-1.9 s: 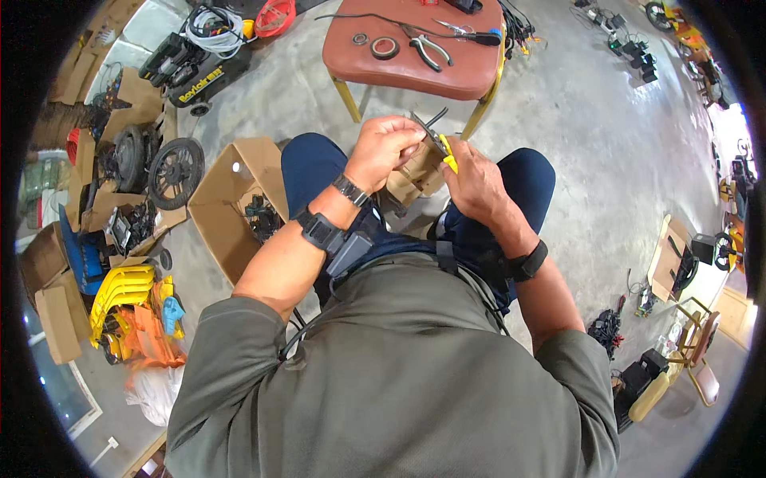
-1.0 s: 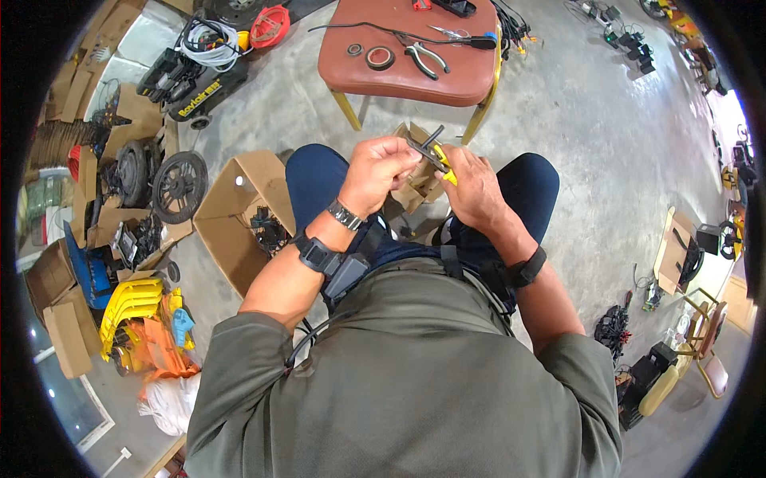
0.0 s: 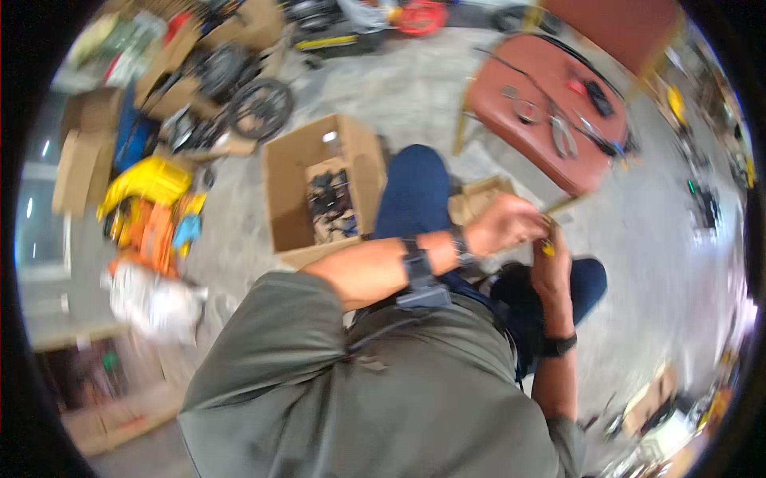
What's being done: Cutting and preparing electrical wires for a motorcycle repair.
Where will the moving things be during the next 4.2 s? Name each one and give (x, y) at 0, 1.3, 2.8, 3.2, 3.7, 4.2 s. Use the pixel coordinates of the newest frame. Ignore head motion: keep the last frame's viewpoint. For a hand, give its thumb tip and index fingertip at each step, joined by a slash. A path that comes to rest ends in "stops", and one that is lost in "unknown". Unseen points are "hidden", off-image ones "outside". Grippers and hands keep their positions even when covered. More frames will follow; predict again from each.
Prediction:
yellow-handled wire stripper: (548, 240) (529, 233) (535, 245) (534, 249) (531, 242) (533, 242)
black cable with yellow connector: hidden (534, 211) (547, 225) (541, 226) stops
left hand: (544, 231)/(544, 232) (518, 217)/(516, 223) (532, 231)/(531, 230) (530, 232)/(527, 228) (525, 233)/(524, 228) (523, 233)/(522, 227)
right hand: (536, 238)/(542, 219) (526, 242)/(539, 221) (525, 265)/(521, 243) (526, 266)/(543, 232) (529, 264)/(553, 231) (529, 260)/(548, 232)

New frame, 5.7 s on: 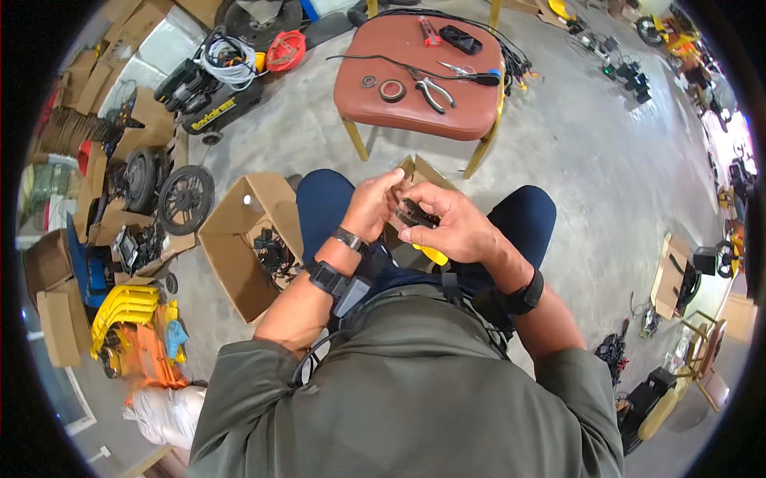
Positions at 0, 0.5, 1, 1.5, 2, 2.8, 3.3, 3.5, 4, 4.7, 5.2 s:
yellow-handled wire stripper: (421, 233) (379, 250) (385, 256) (391, 264) (431, 260) (452, 258) (478, 267) (478, 269) (458, 281) (469, 244) (472, 222)
black cable with yellow connector: (399, 206) (313, 210) (325, 213) (330, 217) (351, 228) (329, 222) (344, 238) (347, 239) (363, 248) (350, 236) (348, 236)
left hand: (395, 170)/(406, 186) (280, 166)/(289, 168) (300, 172)/(307, 182) (302, 169)/(303, 185) (287, 174)/(294, 179) (283, 171)/(282, 183) (276, 174)/(279, 180) (285, 190)/(286, 194) (284, 213)/(279, 206) (310, 234)/(299, 219) (310, 239)/(298, 222)
right hand: (405, 236)/(397, 207) (369, 264)/(357, 243) (378, 273)/(376, 259) (382, 279)/(377, 265) (417, 283)/(411, 275) (424, 318)/(417, 306) (467, 237)/(463, 237) (468, 237)/(465, 236) (443, 246)/(441, 242) (450, 220)/(446, 214) (451, 189)/(455, 166)

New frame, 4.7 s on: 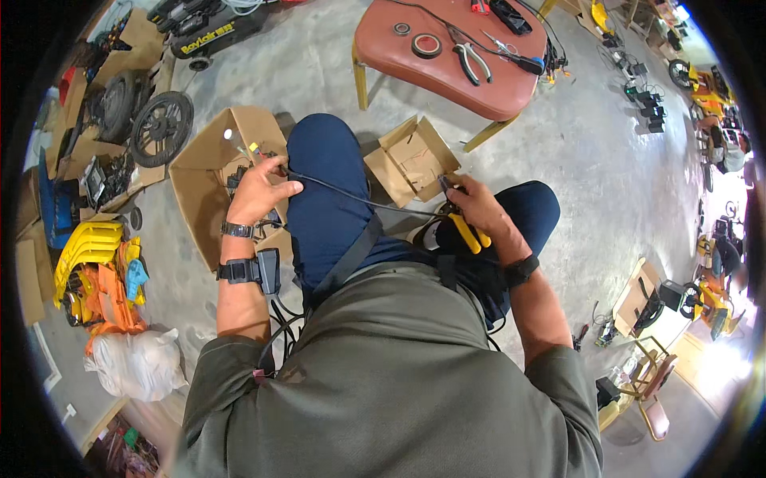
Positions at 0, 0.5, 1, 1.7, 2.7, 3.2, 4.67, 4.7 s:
yellow-handled wire stripper: (464, 223) (474, 203) (497, 238) (494, 233) (505, 151) (520, 81) stops
black cable with yellow connector: (341, 191) (339, 191) (373, 200) (423, 161) (370, 152) (360, 154) (436, 161) (436, 163)
left hand: (298, 183)/(287, 163) (296, 189)/(285, 167) (366, 209)/(373, 178) (426, 166)/(431, 155) (375, 151)/(375, 159) (361, 156)/(361, 165) (446, 173)/(447, 163) (448, 173)/(450, 163)
right hand: (451, 195)/(447, 187) (461, 163)/(469, 141) (496, 199)/(479, 196) (492, 199)/(478, 191) (511, 131)/(505, 129) (503, 93)/(500, 71) (477, 173)/(476, 164) (478, 173)/(477, 165)

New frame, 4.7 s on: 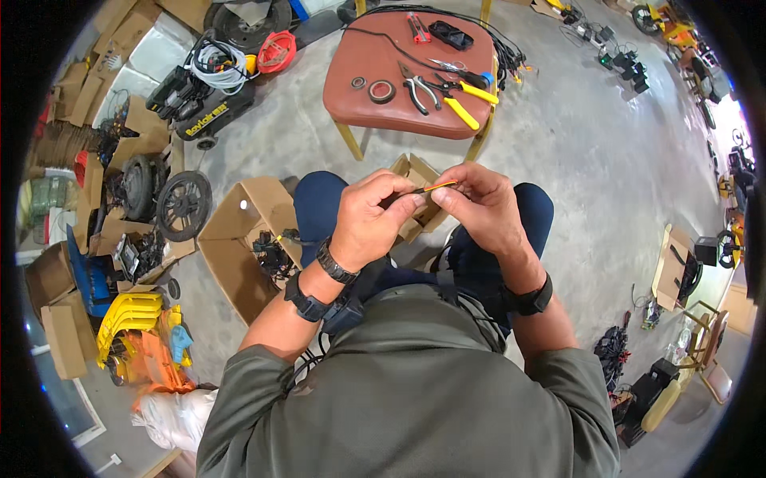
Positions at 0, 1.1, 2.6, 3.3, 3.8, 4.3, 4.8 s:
black cable with yellow connector: (401, 196) (415, 199) (407, 202) (410, 217) (406, 211) (407, 210) (377, 192)
left hand: (415, 202)/(414, 193) (417, 207)/(418, 202) (406, 208)/(409, 204) (413, 223)/(413, 220) (408, 221)/(408, 216) (410, 215)/(410, 212) (384, 194)/(385, 190)
right hand: (438, 195)/(437, 187) (442, 197)/(440, 197) (437, 185)/(431, 181) (437, 184)/(425, 192) (421, 191)/(416, 187) (421, 210)/(411, 192) (438, 189)/(433, 169)

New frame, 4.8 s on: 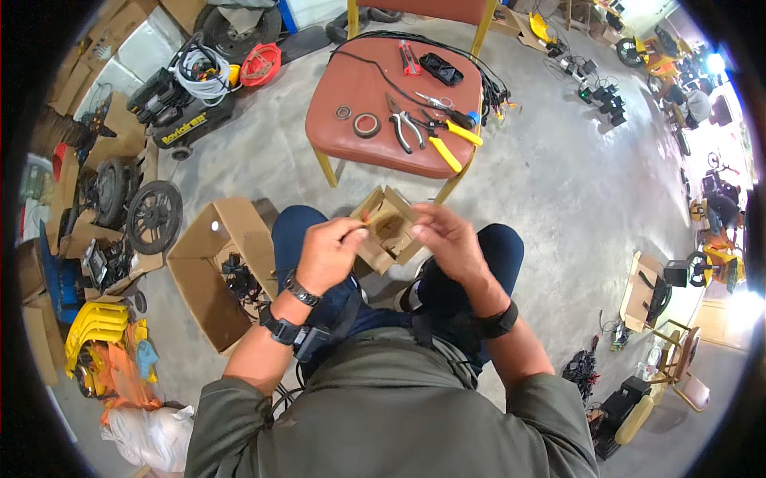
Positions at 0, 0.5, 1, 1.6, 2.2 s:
black cable with yellow connector: (356, 231) (338, 212) (357, 231) stops
left hand: (363, 234)/(363, 229) (341, 216)/(341, 212) (360, 233)/(360, 227) (350, 230)/(351, 224) (358, 231)/(355, 226)
right hand: (417, 232)/(413, 210) (469, 139)/(467, 132) (484, 222)/(484, 220) (488, 254)/(491, 249) (510, 254)/(511, 243)

